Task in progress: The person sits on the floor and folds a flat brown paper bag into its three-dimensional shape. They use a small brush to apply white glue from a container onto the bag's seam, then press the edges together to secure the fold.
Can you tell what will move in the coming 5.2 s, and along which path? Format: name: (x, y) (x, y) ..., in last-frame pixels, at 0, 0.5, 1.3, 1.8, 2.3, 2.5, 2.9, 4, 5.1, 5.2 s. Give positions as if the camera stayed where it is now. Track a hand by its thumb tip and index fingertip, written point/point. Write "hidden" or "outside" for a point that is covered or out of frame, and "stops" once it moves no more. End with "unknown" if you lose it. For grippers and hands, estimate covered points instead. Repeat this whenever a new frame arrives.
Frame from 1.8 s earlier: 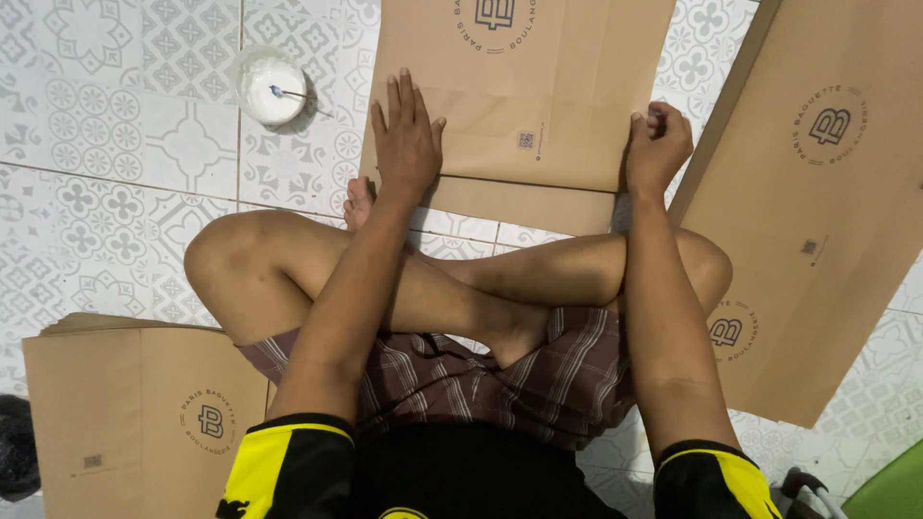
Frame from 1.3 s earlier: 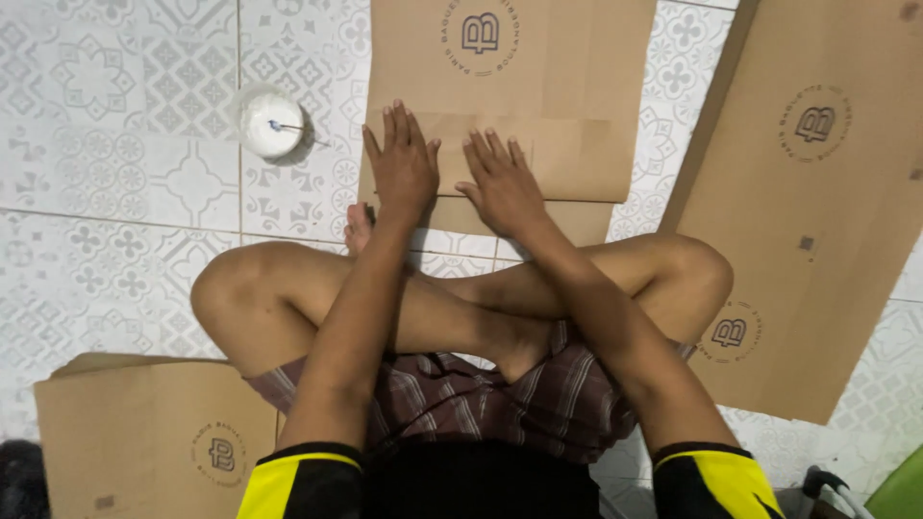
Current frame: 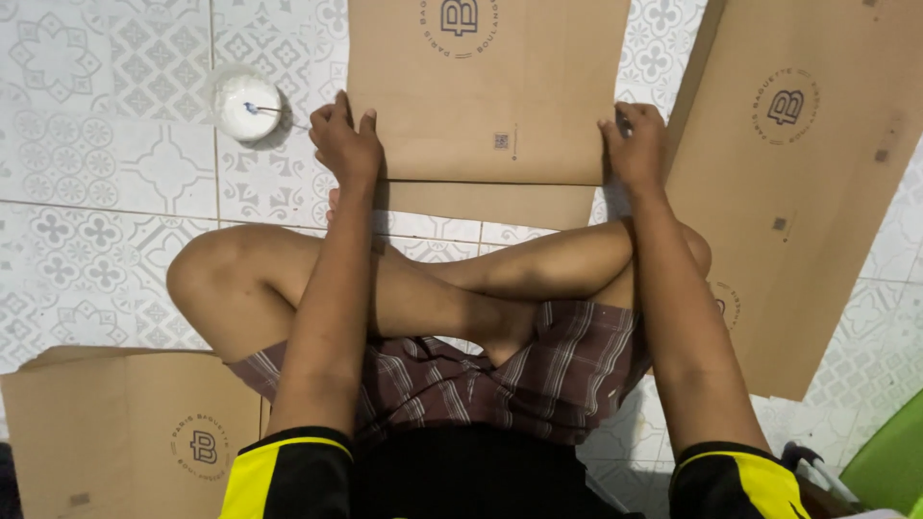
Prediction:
left hand: (368, 114)/(344, 91) (361, 108)/(350, 98) (366, 100)/(358, 97) (361, 107)/(360, 99) (461, 139)/(465, 109) (460, 138)/(465, 109) (456, 135)/(463, 110) (361, 118)/(344, 94) (347, 114)/(345, 93) (347, 113)/(349, 93)
right hand: (604, 120)/(616, 103) (609, 109)/(620, 103) (609, 104)/(612, 109) (603, 112)/(610, 118) (586, 111)/(612, 98) (477, 176)/(496, 121) (523, 169)/(531, 117) (604, 104)/(613, 103) (597, 111)/(606, 113) (597, 112)/(605, 115)

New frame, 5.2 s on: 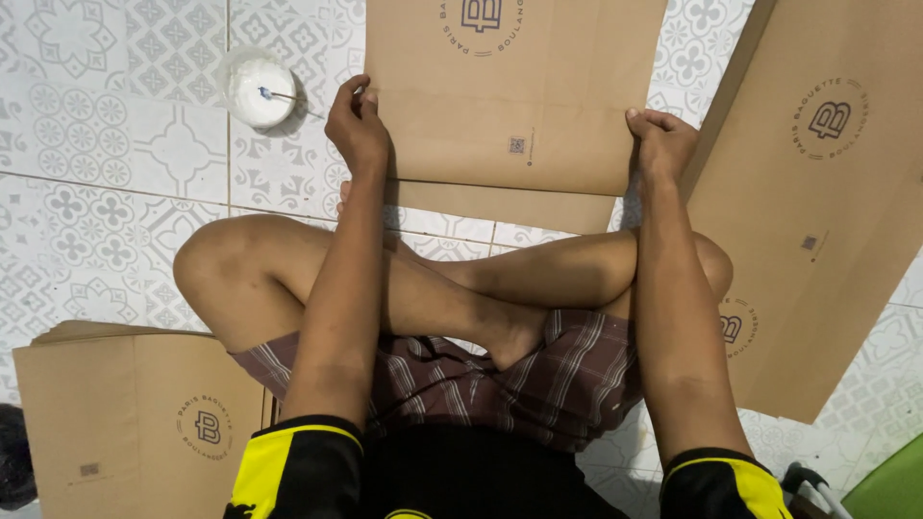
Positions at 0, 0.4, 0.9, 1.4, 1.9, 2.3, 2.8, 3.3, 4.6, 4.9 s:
left hand: (365, 101)/(368, 80) (366, 103)/(368, 82) (362, 103)/(368, 84) (476, 127)/(481, 90) (467, 122)/(474, 90) (470, 123)/(476, 90) (469, 122)/(475, 90) (471, 122)/(476, 88) (411, 124)/(406, 78) (478, 174)/(494, 134)
right hand: (627, 114)/(636, 117) (626, 114)/(637, 120) (626, 114)/(641, 122) (614, 118)/(630, 120) (617, 119)/(640, 128) (519, 188)/(535, 137) (564, 166)/(578, 113) (551, 168)/(581, 111) (639, 114)/(646, 118) (611, 119)/(650, 86)

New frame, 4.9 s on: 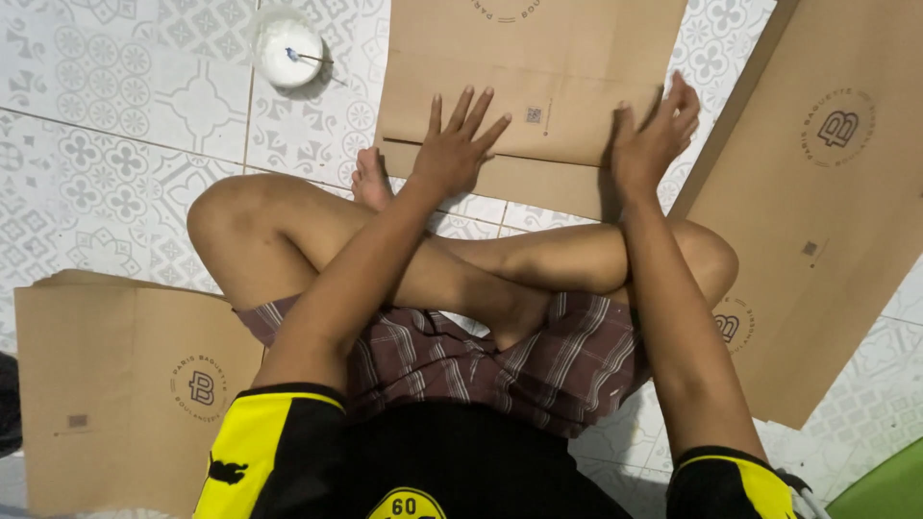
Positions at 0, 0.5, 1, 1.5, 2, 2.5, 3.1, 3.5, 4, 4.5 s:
brown paper bag with logo: (531, 61) (527, 50) (522, 52) (521, 48) (522, 54) (526, 55) (535, 45) (611, 30) (532, 34) (529, 37)
left hand: (491, 153)/(510, 114) (478, 168)/(489, 128) (467, 168)/(466, 120) (417, 148)/(412, 102) (402, 134)/(371, 92) (390, 100)/(378, 96) (394, 78)/(385, 75) (440, 110)/(435, 98) (432, 123)/(416, 69) (493, 126)/(491, 87)
right hand: (626, 108)/(666, 77) (472, 176)/(484, 130) (468, 179)/(496, 133) (563, 196)/(585, 143) (603, 185)/(644, 156) (610, 165)/(635, 148) (630, 147)/(633, 162) (641, 160)/(641, 155) (589, 159)/(596, 145) (550, 177)/(566, 157)

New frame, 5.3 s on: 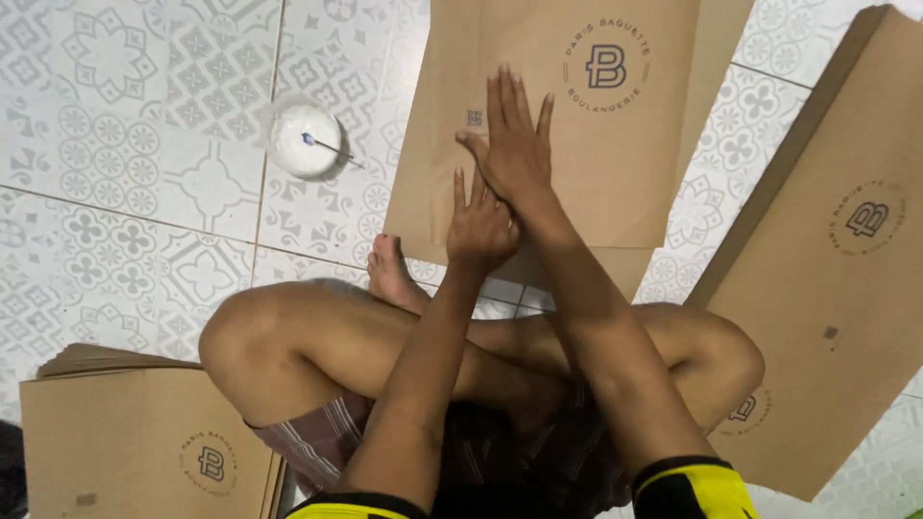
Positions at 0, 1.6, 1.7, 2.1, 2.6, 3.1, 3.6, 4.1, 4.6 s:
brown paper bag with logo: (560, 108) (557, 101) (553, 92) (553, 118) (553, 137) (552, 134) (575, 157) (545, 178) (367, 323)
left hand: (518, 206)/(513, 177) (523, 207)/(519, 159) (523, 209)/(517, 160) (522, 213)/(506, 169) (507, 287)/(506, 249) (466, 245)/(442, 209) (464, 239)/(443, 218) (474, 250)/(452, 228) (238, 422)/(207, 358)

